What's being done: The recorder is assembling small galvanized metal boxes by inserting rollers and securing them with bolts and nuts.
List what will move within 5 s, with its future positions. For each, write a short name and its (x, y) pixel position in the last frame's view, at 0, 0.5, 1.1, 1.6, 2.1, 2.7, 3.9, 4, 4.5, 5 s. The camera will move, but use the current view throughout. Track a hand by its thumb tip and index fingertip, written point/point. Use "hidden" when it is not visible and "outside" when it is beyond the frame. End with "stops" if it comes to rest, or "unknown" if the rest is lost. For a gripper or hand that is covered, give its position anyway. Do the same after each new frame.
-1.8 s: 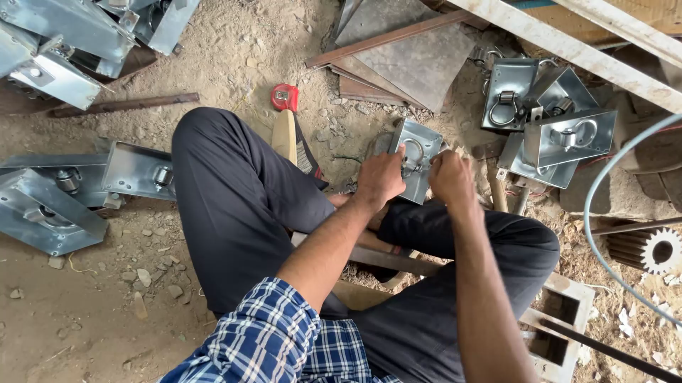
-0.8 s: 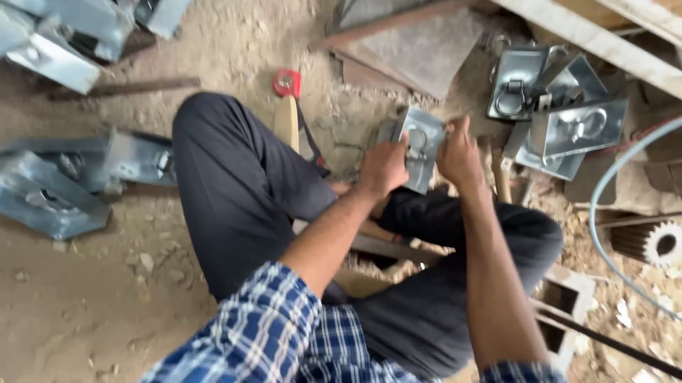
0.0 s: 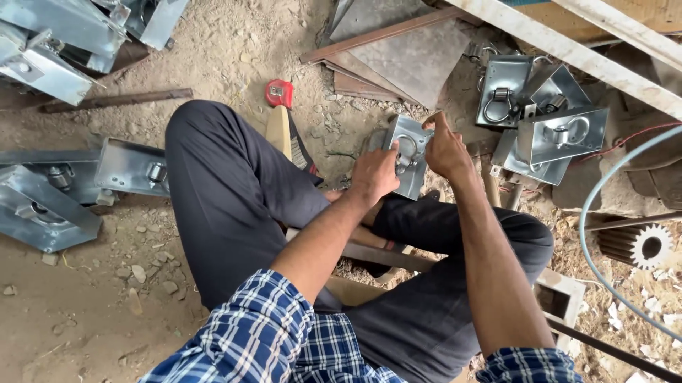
galvanized metal box with ring: (407, 154) (407, 154) (408, 157) (406, 155) (409, 157) (418, 165) (486, 114) (485, 114) (499, 126) (499, 126)
galvanized metal box with ring: (62, 19) (62, 19) (62, 19) (62, 19) (62, 19) (62, 19) (62, 19) (62, 19) (62, 19) (47, 16)
locking pliers: hidden hidden hidden hidden hidden (350, 162) (338, 197) (333, 191) (373, 181) (409, 165)
steel wrench: hidden hidden hidden hidden (429, 145) hidden hidden hidden (403, 235) (425, 230)
left hand: (390, 174)/(394, 140) (390, 176)/(392, 138) (386, 177)/(394, 144) (388, 177)/(391, 139) (388, 176)/(394, 140) (353, 138)/(354, 122) (331, 175)/(336, 159) (335, 169)/(339, 155) (358, 116)/(363, 118) (82, 10)/outside
right hand: (433, 138)/(430, 123) (442, 133)/(441, 114) (442, 109)/(437, 115) (444, 109)/(444, 117) (452, 104)/(447, 103) (403, 165)/(412, 157) (470, 134)/(472, 118) (467, 132)/(466, 121) (384, 187)/(372, 200) (420, 177)/(409, 201)

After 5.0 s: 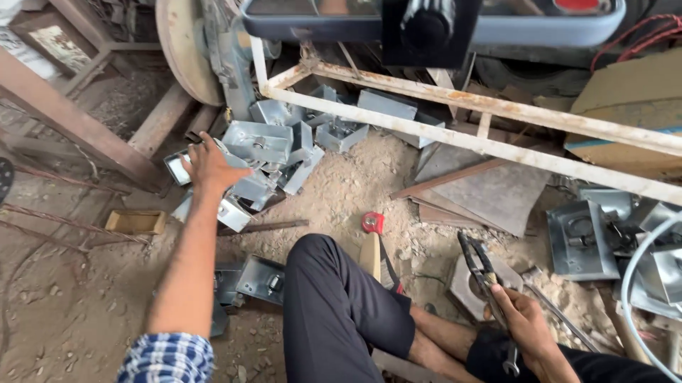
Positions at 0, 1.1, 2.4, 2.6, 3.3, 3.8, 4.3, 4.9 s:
galvanized metal box with ring: (237, 179) (466, 280) (458, 268) (459, 273) (479, 272) stops
locking pliers: (483, 274) (556, 278) (547, 274) (542, 284) (449, 272) (450, 263) (461, 275) (460, 271)
steel wrench: (510, 346) (536, 344) (530, 340) (525, 337) (491, 357) (545, 327) (511, 283) (504, 288)
left hand: (252, 173)/(199, 131) (436, 251)/(443, 273) (429, 237)/(426, 236) (450, 231)/(449, 235) (442, 231)/(469, 244) (467, 276)/(451, 262) (466, 289)/(455, 261) (465, 286)/(452, 260)
right hand: (496, 287)/(488, 312) (565, 290)/(547, 294) (559, 280)/(538, 286) (550, 281)/(533, 285) (465, 293)/(459, 299) (568, 327)/(585, 302) (537, 279)/(525, 275) (525, 304)/(517, 308)

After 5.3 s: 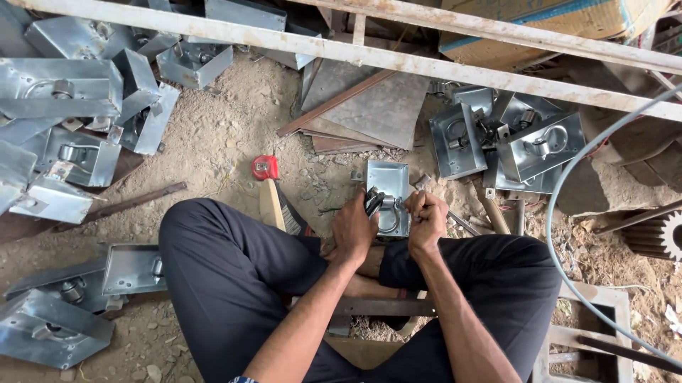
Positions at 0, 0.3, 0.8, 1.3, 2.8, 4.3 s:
steel wrench: (406, 205) (412, 202) (406, 194) (402, 184) (408, 173) (394, 157)
right hand: (424, 211)/(420, 217) (429, 205)/(427, 212) (424, 166)/(414, 179) (418, 164)/(405, 160) (415, 142)/(410, 143) (390, 152)/(388, 140)

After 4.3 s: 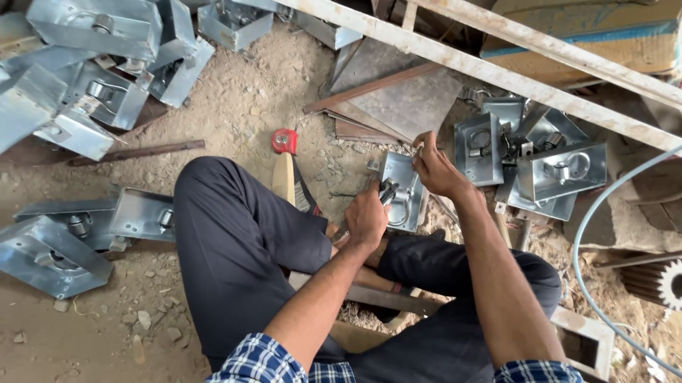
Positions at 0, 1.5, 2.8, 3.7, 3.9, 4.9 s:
steel wrench: (419, 162) (419, 216) (421, 196) (431, 167) (433, 173) (435, 214)
right hand: (416, 156)/(417, 144) (425, 220)/(425, 216) (432, 188)/(424, 187) (420, 166)/(433, 166) (426, 173)/(437, 171) (438, 214)/(437, 208)

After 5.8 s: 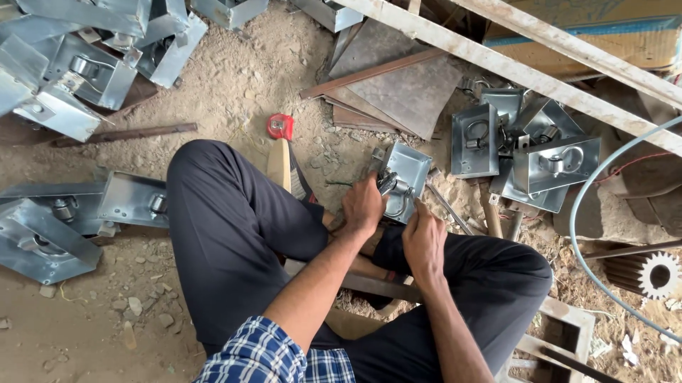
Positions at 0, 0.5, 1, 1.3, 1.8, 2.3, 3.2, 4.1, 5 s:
locking pliers: (387, 182) (387, 184) (387, 182) (387, 183) (388, 183) (371, 160) (392, 143) (408, 151) (399, 167)
steel wrench: (416, 202) (421, 194) (420, 186) (420, 176) (433, 173) (445, 176) (432, 180) (437, 182) (441, 182)
left hand: (388, 198)/(376, 184) (390, 198)/(375, 184) (389, 198)/(375, 183) (389, 198)/(375, 184) (389, 197)/(375, 182) (376, 166)/(375, 144) (406, 141)/(400, 109) (411, 174)/(418, 126) (396, 189)/(409, 138)
right hand: (417, 211)/(416, 202) (423, 188)/(422, 189) (419, 182)/(421, 185) (419, 171)/(418, 173) (427, 161)/(431, 164) (436, 169)/(435, 171) (433, 173)/(437, 168) (436, 172)/(438, 172) (438, 175)/(444, 172)

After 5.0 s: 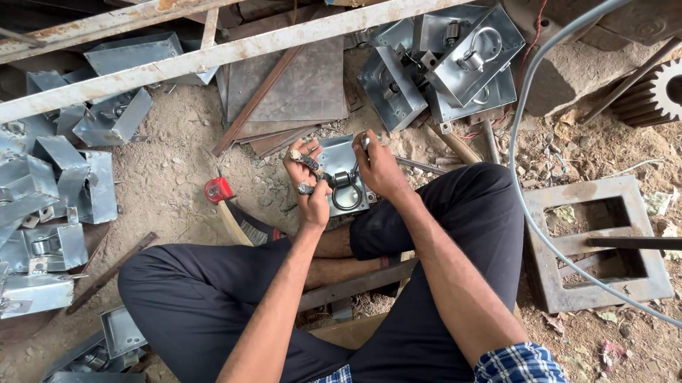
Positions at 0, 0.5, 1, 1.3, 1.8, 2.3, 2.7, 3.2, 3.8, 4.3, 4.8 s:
locking pliers: (310, 169) (325, 158) (307, 160) (324, 170) (331, 172) (330, 171) (333, 172) (294, 142) (307, 199) (285, 175) (315, 163)
steel wrench: (362, 151) (363, 151) (362, 150) (365, 150) (363, 150) (356, 149) (353, 144) (385, 131) (377, 159) stops
left hand: (323, 188)/(300, 141) (341, 175)/(312, 125) (324, 176)/(303, 137) (339, 185)/(322, 142) (340, 174)/(335, 161) (339, 176)/(338, 163) (342, 178)/(338, 164) (313, 158)/(288, 127) (283, 181)/(276, 186) (273, 165)/(277, 163) (327, 173)/(307, 139)
right hand: (355, 148)/(359, 142) (354, 151)/(359, 137) (356, 147)/(360, 137) (357, 148)/(361, 138) (356, 148)/(360, 141) (352, 153)/(354, 147) (348, 142)/(356, 144) (381, 118)/(379, 124) (383, 138)/(380, 153) (393, 132)/(388, 149) (390, 134)/(386, 149)

